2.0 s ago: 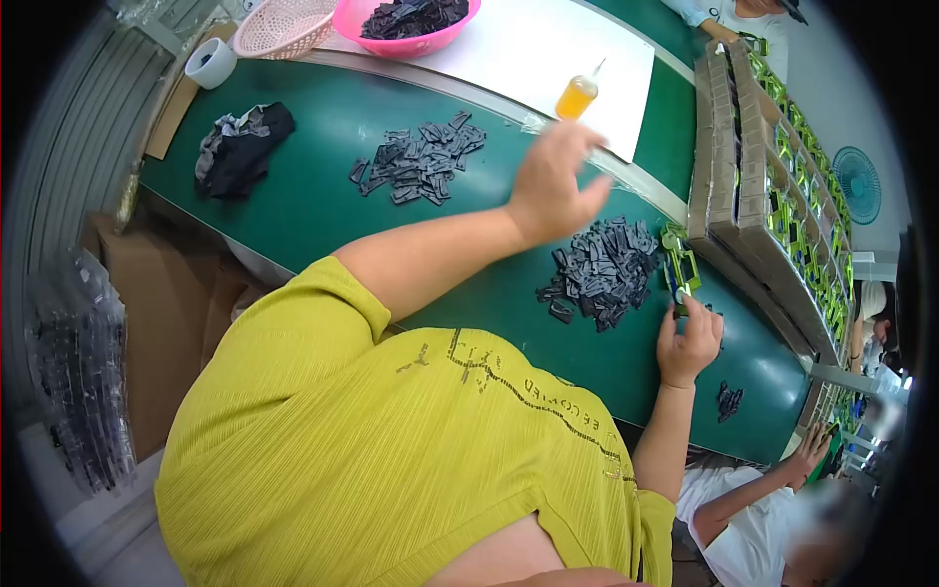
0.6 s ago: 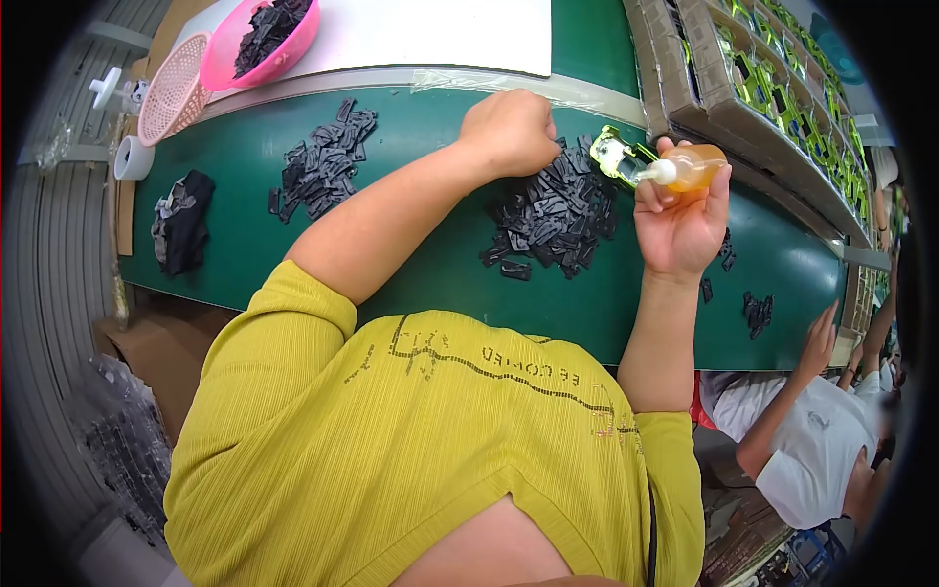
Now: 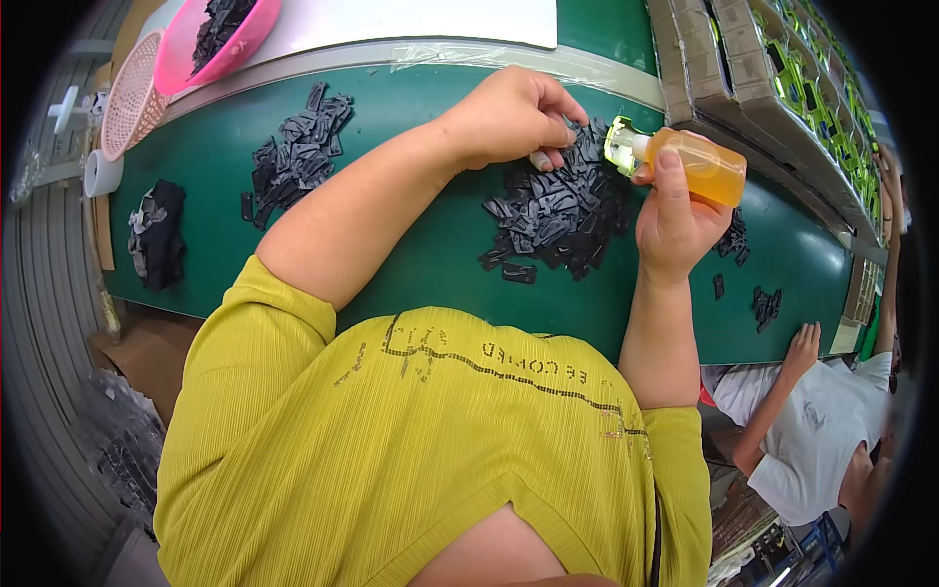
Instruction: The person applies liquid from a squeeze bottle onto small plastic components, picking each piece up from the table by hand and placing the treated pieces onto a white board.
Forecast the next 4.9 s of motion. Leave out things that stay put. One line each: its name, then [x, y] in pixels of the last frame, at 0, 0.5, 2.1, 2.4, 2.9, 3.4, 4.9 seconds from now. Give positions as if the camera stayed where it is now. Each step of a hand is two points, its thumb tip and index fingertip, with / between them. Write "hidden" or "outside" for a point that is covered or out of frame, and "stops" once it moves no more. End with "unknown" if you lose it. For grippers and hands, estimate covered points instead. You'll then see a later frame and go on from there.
squeeze bottle of amber liquid: [694, 167] [671, 154] [659, 159] [655, 158] [732, 179] [801, 241] hidden
small black plastic piece: [572, 126] [578, 136] hidden [577, 138] [568, 112] hidden [516, 12]
right hand: [665, 153]/[687, 137] [634, 139]/[657, 132] [624, 151]/[644, 140] [620, 150]/[640, 139] [728, 170]/[729, 147] [802, 230]/[799, 200] unknown

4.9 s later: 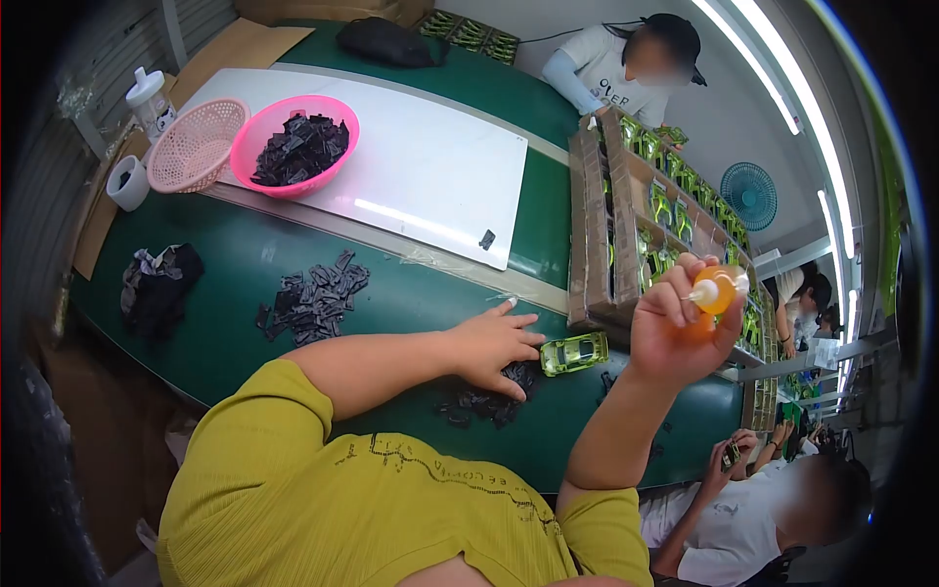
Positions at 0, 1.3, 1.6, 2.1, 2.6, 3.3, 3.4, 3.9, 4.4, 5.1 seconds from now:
squeeze bottle of amber liquid: [714, 292] [663, 368] [657, 366] [635, 358] [591, 305] [576, 308] [574, 306] stops
shiny green toy car shell: [574, 354] [592, 368] [584, 369] stops
small black plastic piece: hidden hidden [524, 312] [520, 320] [516, 294] [514, 298] stops
left hand: [517, 395]/[537, 352] [561, 361]/[580, 335] [522, 317]/[527, 304] [508, 319]/[507, 310] [514, 300]/[521, 287] [514, 300]/[516, 293] stops
right hand: [742, 301]/[717, 261] [671, 371]/[663, 351] [663, 368]/[656, 351] [646, 358]/[634, 337] [582, 300]/[588, 283] [560, 301]/[574, 291] [559, 299]/[573, 290] [557, 299]/[572, 291] [555, 297]/[570, 290] [554, 307]/[564, 297]

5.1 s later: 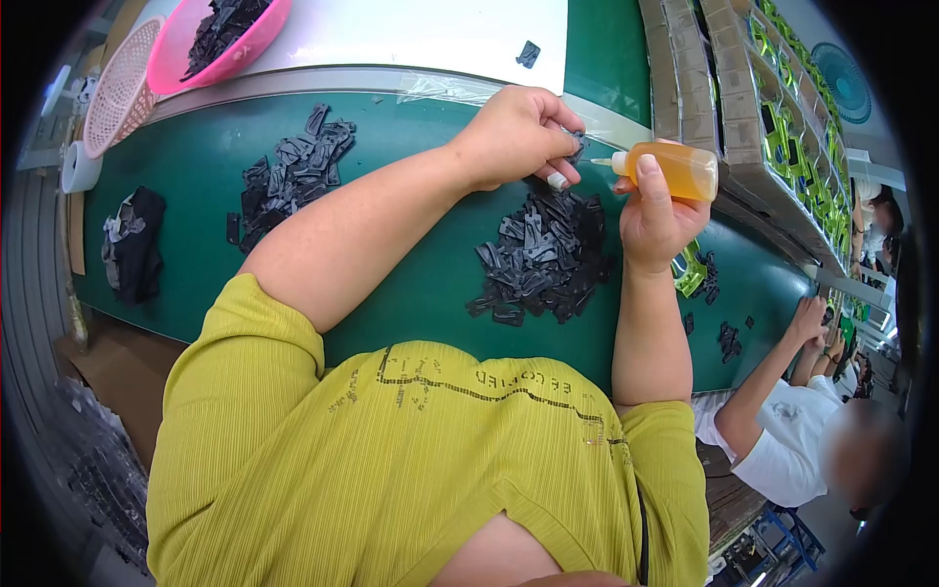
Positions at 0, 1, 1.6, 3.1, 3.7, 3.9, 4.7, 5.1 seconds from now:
squeeze bottle of amber liquid: [671, 170] hidden [720, 184] [733, 267] [742, 260] [745, 226] [681, 197] [678, 195]
small black plastic piece: [575, 144] [576, 145] [578, 145] [513, 42] stops
left hand: [580, 144]/[579, 134] [578, 143]/[577, 134] [577, 144]/[579, 133] [562, 126]/[551, 104] [587, 186]/[595, 169] [591, 177]/[596, 168] [582, 177]/[584, 160] [581, 179]/[582, 161]

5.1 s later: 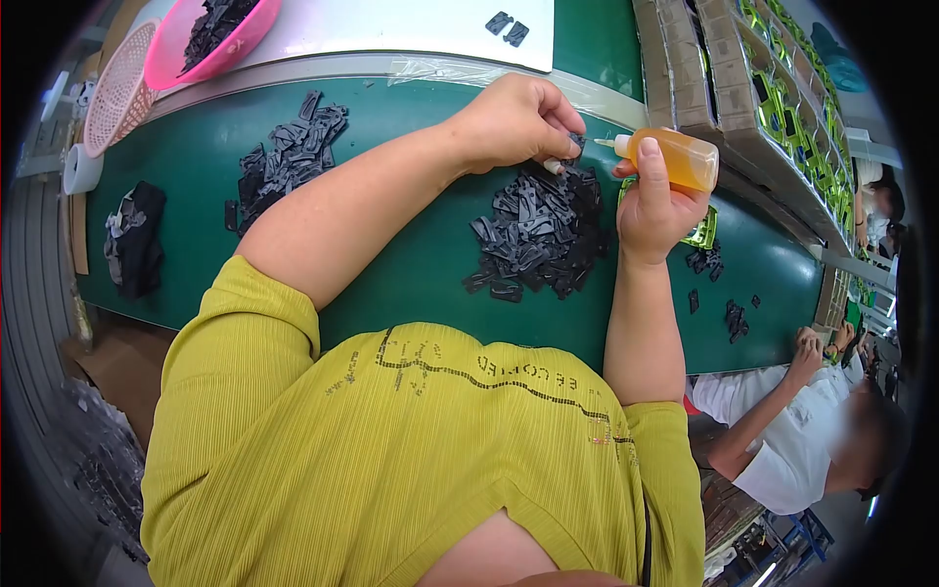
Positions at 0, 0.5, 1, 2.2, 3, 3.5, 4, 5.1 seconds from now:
squeeze bottle of amber liquid: [672, 158] [688, 162] [666, 166] [866, 286] [729, 225] [735, 230] [728, 222] [722, 215]
small black plastic piece: [574, 145] [573, 146] [573, 146] [574, 142] [565, 115] [496, 26] stops
left hand: [573, 149]/[574, 133] [574, 148]/[575, 133] [574, 142]/[573, 128] [577, 142]/[576, 128] [561, 109]/[559, 94] [480, 12]/[474, 5] [583, 183]/[572, 152] [584, 172]/[582, 151]
right hand: [647, 142]/[667, 136] [668, 145]/[679, 140] [646, 154]/[655, 145] [873, 293]/[876, 239] [737, 226]/[727, 190] [739, 228]/[730, 193] [732, 220]/[725, 191] [723, 210]/[715, 183]

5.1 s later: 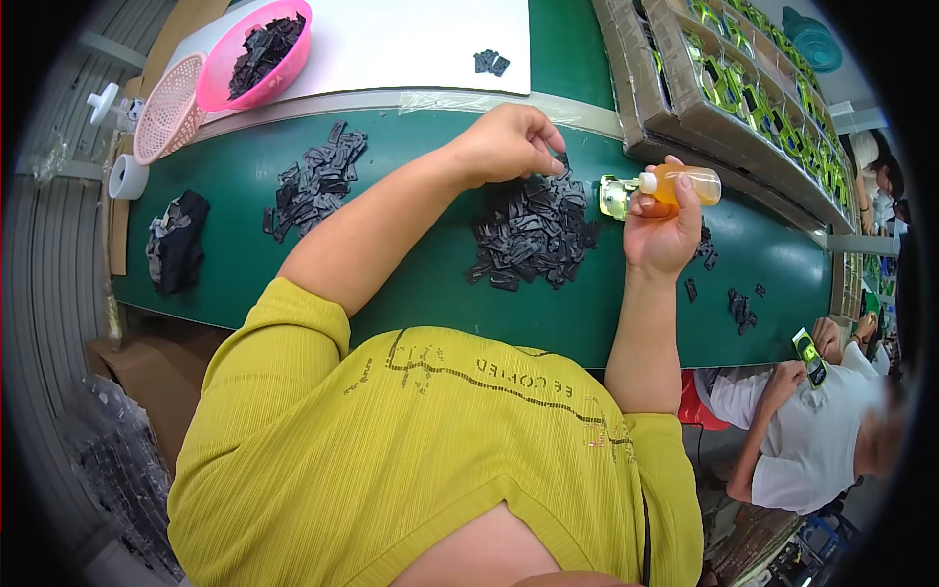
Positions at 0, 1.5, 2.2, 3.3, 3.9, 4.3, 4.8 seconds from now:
squeeze bottle of amber liquid: [684, 186] [636, 166] [617, 170] [664, 175] [683, 184] [688, 189] [710, 203]
small black plastic piece: [562, 163] [557, 171] [557, 172] [551, 162] [476, 64] stops
left hand: [557, 169]/[556, 155] [549, 169]/[553, 163] [546, 166]/[550, 161] [546, 160]/[550, 154] [465, 55]/[464, 54] [481, 128]/[476, 106] [442, 221]/[435, 194]
right hand: [682, 180]/[674, 160] [616, 155]/[633, 144] [594, 164]/[610, 149] [656, 166]/[663, 149] [670, 174]/[676, 158] [680, 179]/[683, 162] [715, 192]/[710, 179]

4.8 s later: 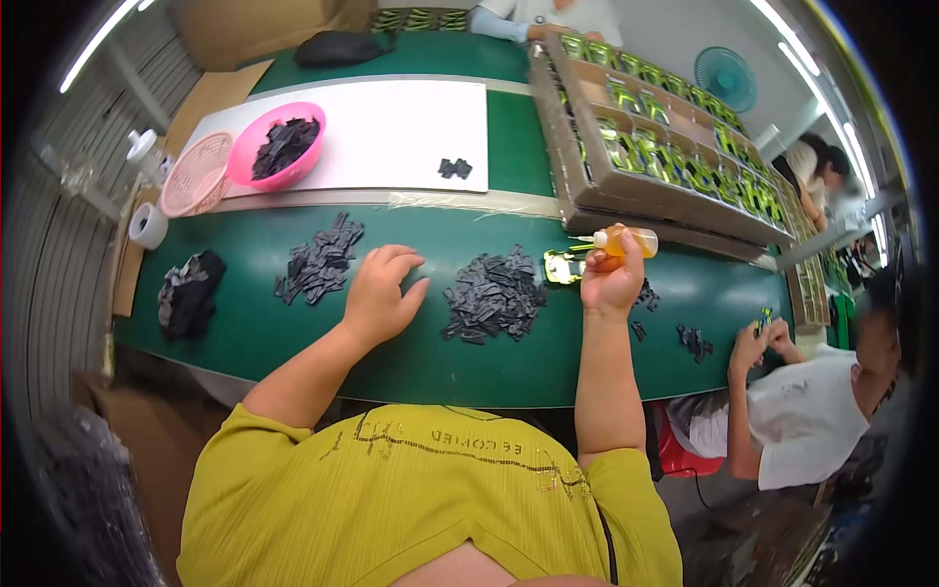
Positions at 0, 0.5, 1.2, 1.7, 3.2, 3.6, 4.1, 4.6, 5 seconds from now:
squeeze bottle of amber liquid: [628, 244] [677, 229] [613, 281] [616, 281] [627, 268] [621, 267] [629, 260] [643, 254] [613, 256]
left hand: [424, 283]/[418, 263] [463, 277]/[458, 256] [469, 268]/[463, 247] [469, 270]/[464, 249] [555, 269]/[560, 236] [515, 272]/[505, 242] [517, 282]/[509, 251] [516, 284]/[510, 252] [511, 273]/[502, 246]
right hand: [629, 233]/[625, 226] [687, 226]/[668, 198] [619, 285]/[600, 261] [626, 280]/[606, 258] [630, 273]/[614, 245] [624, 271]/[608, 245] [637, 262]/[617, 237] [654, 259]/[627, 229] [624, 257]/[596, 233]

